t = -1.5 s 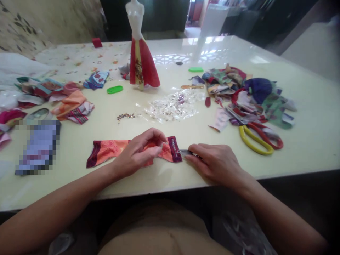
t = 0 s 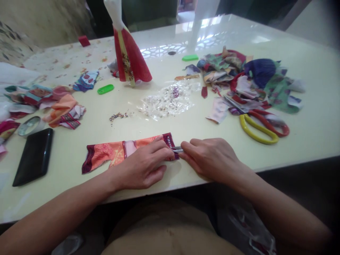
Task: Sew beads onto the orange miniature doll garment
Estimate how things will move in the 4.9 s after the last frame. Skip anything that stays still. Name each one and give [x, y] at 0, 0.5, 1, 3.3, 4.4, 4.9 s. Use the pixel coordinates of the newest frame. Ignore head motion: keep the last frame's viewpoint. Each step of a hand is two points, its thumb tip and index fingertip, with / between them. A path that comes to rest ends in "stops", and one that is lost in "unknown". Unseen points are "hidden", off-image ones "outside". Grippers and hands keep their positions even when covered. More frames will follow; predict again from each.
orange doll garment with maroon cuffs: [129, 149] [129, 149] [129, 149] [129, 149] [129, 149] [138, 153]
small metal thread snips: [180, 149] [184, 149] [183, 152] hidden [181, 164] [189, 151]
left hand: [163, 167]/[175, 162] [164, 168]/[175, 162] [161, 160]/[172, 158] [163, 167]/[163, 170] [132, 133]/[137, 126] [131, 129]/[133, 120]
right hand: [182, 154]/[189, 153] [186, 153]/[194, 152] [186, 154]/[191, 155] [21, 157]/[35, 156] [190, 168]/[176, 155] [182, 157]/[181, 139]

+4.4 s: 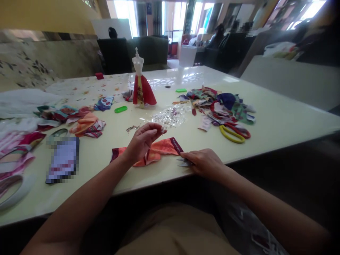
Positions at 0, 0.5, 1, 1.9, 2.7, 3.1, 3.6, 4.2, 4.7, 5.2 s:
orange doll garment with maroon cuffs: [150, 154] [154, 152] [156, 150] [161, 149] stops
small metal thread snips: [186, 161] [192, 146] [195, 144] [208, 144] [187, 138] [178, 137] [175, 138] stops
thin strand of beads: [163, 131] [159, 130] [158, 132] [161, 135] [162, 138] stops
left hand: [157, 132]/[161, 128] [155, 131]/[156, 126] [158, 132]/[156, 128] [163, 136]/[163, 134] [163, 135]/[162, 134] [164, 136]/[162, 135] [163, 135]/[162, 136] [164, 135]/[163, 136] [162, 133]/[163, 135] [164, 138]/[163, 132]
right hand: [193, 163]/[181, 155] [187, 150]/[185, 139] [191, 147]/[190, 143] [205, 145]/[201, 146] [181, 142]/[181, 138] [174, 141]/[174, 139] stops

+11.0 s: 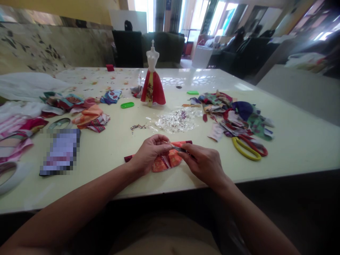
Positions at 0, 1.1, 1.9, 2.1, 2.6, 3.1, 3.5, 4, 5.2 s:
small metal thread snips: [180, 149] [181, 150] [181, 150] [180, 150] [178, 149] [178, 150] [179, 150] [186, 145] [201, 157]
left hand: [174, 146]/[168, 141] [172, 144]/[168, 140] [175, 146]/[169, 140] [174, 146]/[168, 139] [173, 147]/[165, 140] [173, 147]/[165, 140] [170, 148]/[166, 141] [174, 151]/[168, 143] [187, 159]/[197, 155]
right hand: [180, 153]/[179, 148] [180, 153]/[178, 150] [180, 153]/[179, 151] [179, 154]/[179, 152] [178, 154]/[178, 151] [178, 154]/[177, 153] [178, 154]/[178, 154] [185, 149]/[183, 150] [204, 160]/[208, 161]

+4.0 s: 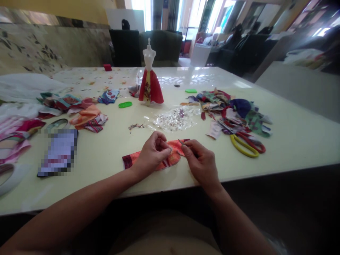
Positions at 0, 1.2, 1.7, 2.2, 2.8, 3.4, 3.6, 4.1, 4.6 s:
small metal thread snips: [183, 143] [199, 156] [199, 155] [202, 157] [207, 158] stops
left hand: [172, 149]/[165, 142] [185, 157]/[194, 153] [186, 160]/[196, 158] [189, 164]/[201, 163] [190, 164]/[200, 165] [191, 165]/[199, 168] [190, 162]/[197, 165] [188, 165]/[196, 166] [188, 165]/[196, 166]
right hand: [182, 148]/[180, 149] [202, 158]/[206, 159] [200, 158]/[204, 156] [203, 160]/[207, 159] [209, 161]/[214, 160] [205, 161]/[210, 160] [206, 161]/[211, 160] [209, 162]/[215, 161] [206, 162]/[211, 160]

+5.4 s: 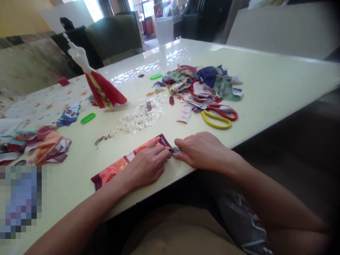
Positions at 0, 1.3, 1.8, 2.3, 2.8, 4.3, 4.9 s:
orange doll garment with maroon cuffs: [130, 157] [138, 167] [130, 167] [127, 170] [119, 169] [122, 159] [116, 165]
small metal thread snips: [176, 149] [190, 148] [175, 152] [142, 150] [139, 157] [136, 142] [127, 146]
left hand: [161, 162]/[170, 162] [140, 162]/[149, 160] [118, 158]/[123, 152] [107, 160]/[110, 150] [99, 176]/[107, 172] [120, 194]/[126, 195] [105, 156]/[103, 148]
right hand: [177, 154]/[182, 149] [186, 152]/[194, 148] [170, 156]/[180, 152] [137, 156]/[146, 151] [134, 164]/[145, 162] [132, 147]/[134, 142] [124, 153]/[126, 145]

